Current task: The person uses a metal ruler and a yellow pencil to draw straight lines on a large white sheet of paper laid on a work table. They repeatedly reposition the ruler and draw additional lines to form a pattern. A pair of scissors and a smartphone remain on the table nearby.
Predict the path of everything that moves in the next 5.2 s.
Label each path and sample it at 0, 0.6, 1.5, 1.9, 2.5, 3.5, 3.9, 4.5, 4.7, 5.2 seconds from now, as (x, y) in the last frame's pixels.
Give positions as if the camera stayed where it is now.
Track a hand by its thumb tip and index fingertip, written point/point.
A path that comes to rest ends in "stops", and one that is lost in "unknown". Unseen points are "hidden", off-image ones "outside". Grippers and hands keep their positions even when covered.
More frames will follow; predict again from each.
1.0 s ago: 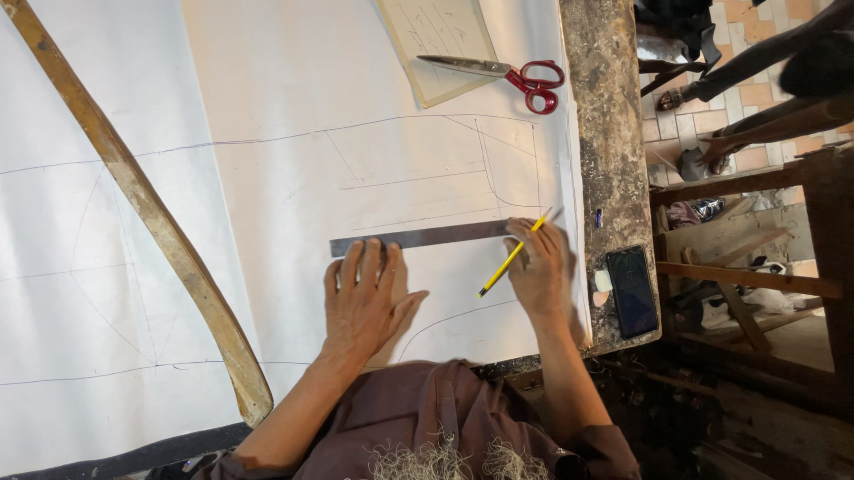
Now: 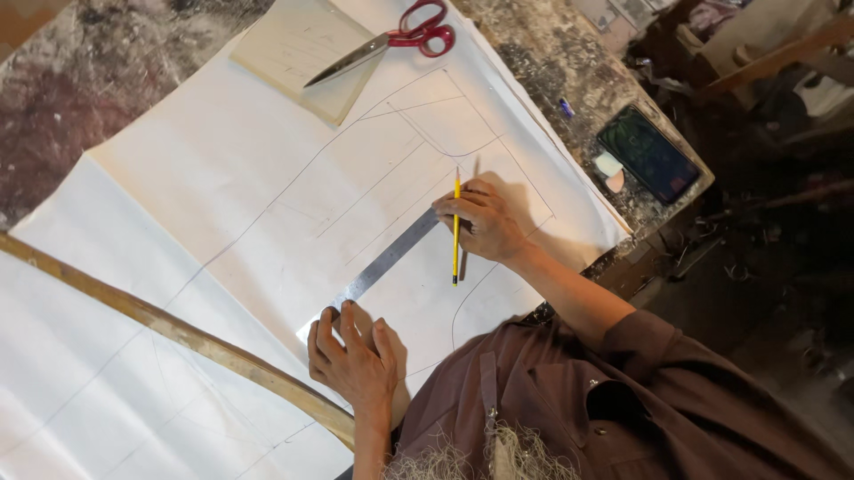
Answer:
metal ruler: (380, 264) (375, 262) (372, 254) (374, 255) (378, 251) (368, 261) (368, 260) (360, 258) (367, 257) (415, 258)
yellow pencil: (456, 227) (380, 300) (449, 224) (450, 223) (453, 220) (363, 241) (383, 228) (570, 242) (577, 235) (588, 237)
left hand: (377, 319)/(346, 304) (376, 318)/(342, 304) (402, 296)/(365, 272) (402, 293)/(367, 271) (404, 292)/(368, 269) (400, 296)/(366, 277) (397, 299)/(366, 283) (382, 304)/(349, 288) (389, 298)/(357, 282) (453, 276)/(413, 277)
right hand: (441, 220)/(442, 212) (356, 326)/(348, 312) (432, 218)/(428, 211) (432, 217)/(429, 209) (435, 215)/(431, 209) (338, 272)/(343, 264) (361, 247)/(367, 238) (550, 230)/(560, 213) (552, 228)/(562, 203) (562, 244)/(570, 206)

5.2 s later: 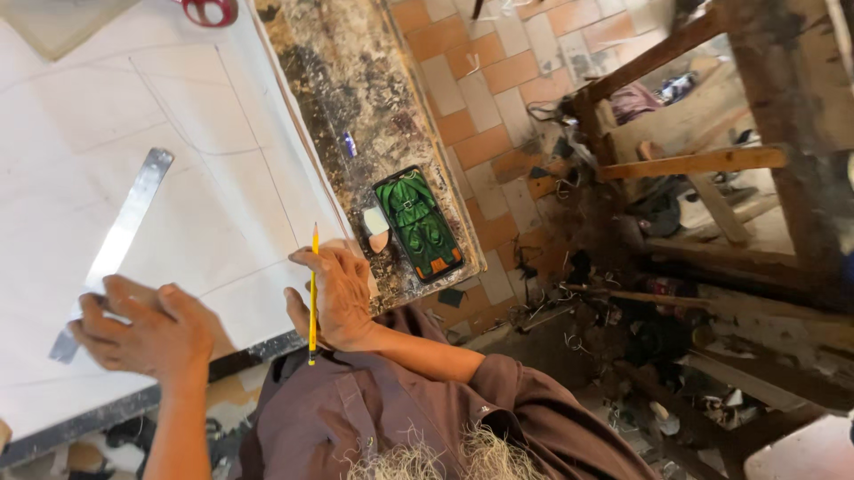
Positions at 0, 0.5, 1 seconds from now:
metal ruler: (112, 253) (148, 256) (145, 257)
yellow pencil: (314, 295) (331, 319) (493, 240)
left hand: (160, 287)/(103, 273) (197, 285)/(135, 274) (197, 296)/(139, 282)
right hand: (291, 292)/(295, 257) (297, 318)/(293, 293) (455, 247)/(455, 220)

